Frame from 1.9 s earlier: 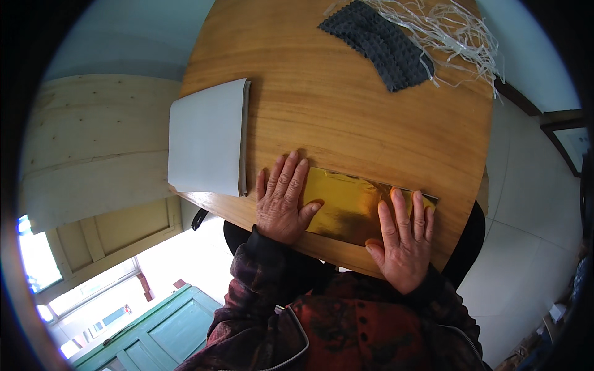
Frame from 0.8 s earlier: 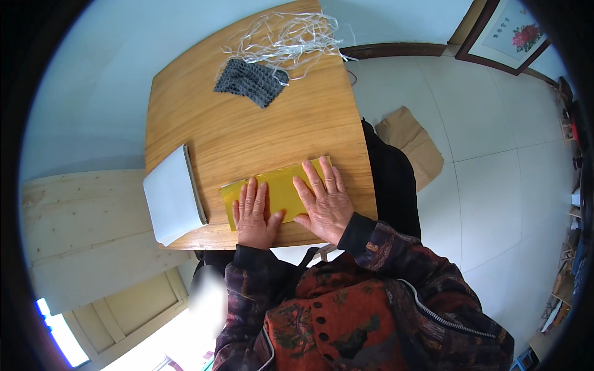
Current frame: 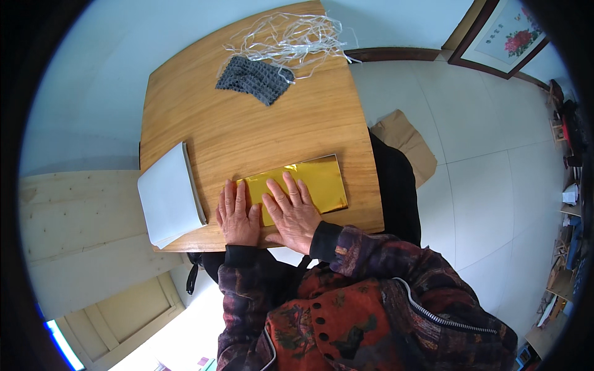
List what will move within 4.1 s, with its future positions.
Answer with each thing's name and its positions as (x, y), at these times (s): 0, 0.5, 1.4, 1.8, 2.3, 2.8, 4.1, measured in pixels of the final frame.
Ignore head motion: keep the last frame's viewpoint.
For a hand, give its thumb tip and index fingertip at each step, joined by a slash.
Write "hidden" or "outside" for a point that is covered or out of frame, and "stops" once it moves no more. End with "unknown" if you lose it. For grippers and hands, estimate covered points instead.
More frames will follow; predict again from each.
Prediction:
left hand: (257, 206)/(240, 183) (251, 206)/(232, 184) (251, 205)/(233, 184) (252, 204)/(233, 183) (319, 202)/(309, 173) (261, 199)/(236, 179) (254, 196)/(235, 176)
right hand: (266, 238)/(266, 195) (286, 232)/(288, 186) (304, 213)/(311, 172) (311, 206)/(318, 166) (321, 199)/(326, 161) (319, 200)/(325, 160) (315, 196)/(322, 156)

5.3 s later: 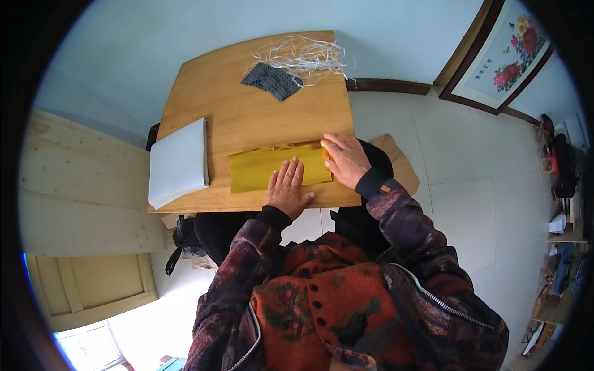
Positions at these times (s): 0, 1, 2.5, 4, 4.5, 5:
left hand: (312, 194)/(299, 163) (304, 213)/(309, 184) (288, 176)/(284, 181) stops
right hand: (329, 161)/(327, 142) (330, 213)/(320, 178) (330, 171)/(333, 170) (338, 168)/(340, 167) (335, 173)/(338, 173) (335, 174)/(339, 173)

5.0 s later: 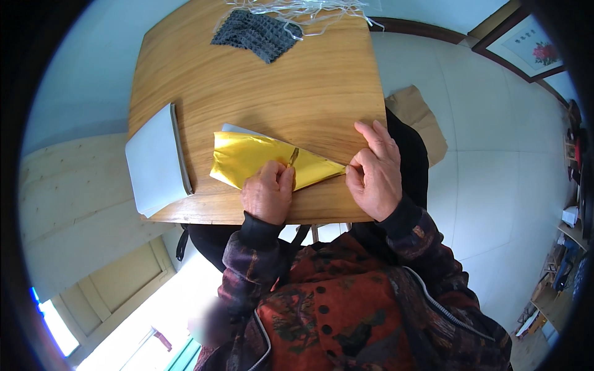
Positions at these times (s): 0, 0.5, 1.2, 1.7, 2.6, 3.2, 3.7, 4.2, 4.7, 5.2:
left hand: (290, 169)/(282, 177) (292, 167)/(283, 174) (295, 174)/(292, 162) (308, 217)/(295, 187) (294, 208)/(292, 188) (291, 209)/(291, 189) (290, 211)/(289, 187) (289, 212)/(289, 188) (284, 220)/(285, 198) (282, 225)/(282, 205)
right hand: (355, 168)/(360, 170) (354, 166)/(351, 154) (342, 166)/(321, 150) (348, 161)/(322, 147) (311, 171)/(312, 138) (369, 150)/(372, 117) (328, 163)/(340, 124) (362, 162)/(364, 156) (367, 177)/(367, 170) (354, 180)/(362, 174)

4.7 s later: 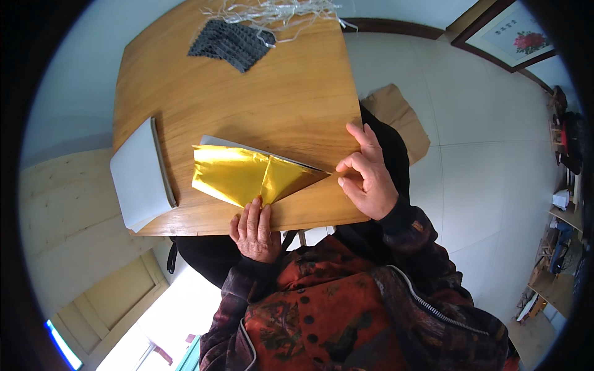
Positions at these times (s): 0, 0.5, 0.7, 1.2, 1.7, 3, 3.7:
gold foil paper sheet: (252, 174) (253, 178) (253, 179) (251, 170) (246, 163) (264, 182) (275, 168)
left hand: (268, 227)/(267, 205) (266, 232)/(265, 213) (268, 232)/(265, 212) (272, 221)/(273, 202) (284, 218)/(274, 196) (271, 173)/(287, 151) (242, 172)/(227, 155)
right hand: (347, 179)/(346, 172) (334, 183)/(341, 177) (333, 178)/(342, 176) (293, 223)/(279, 187) (294, 207)/(281, 175) (311, 231)/(300, 219) (322, 223)/(302, 198)

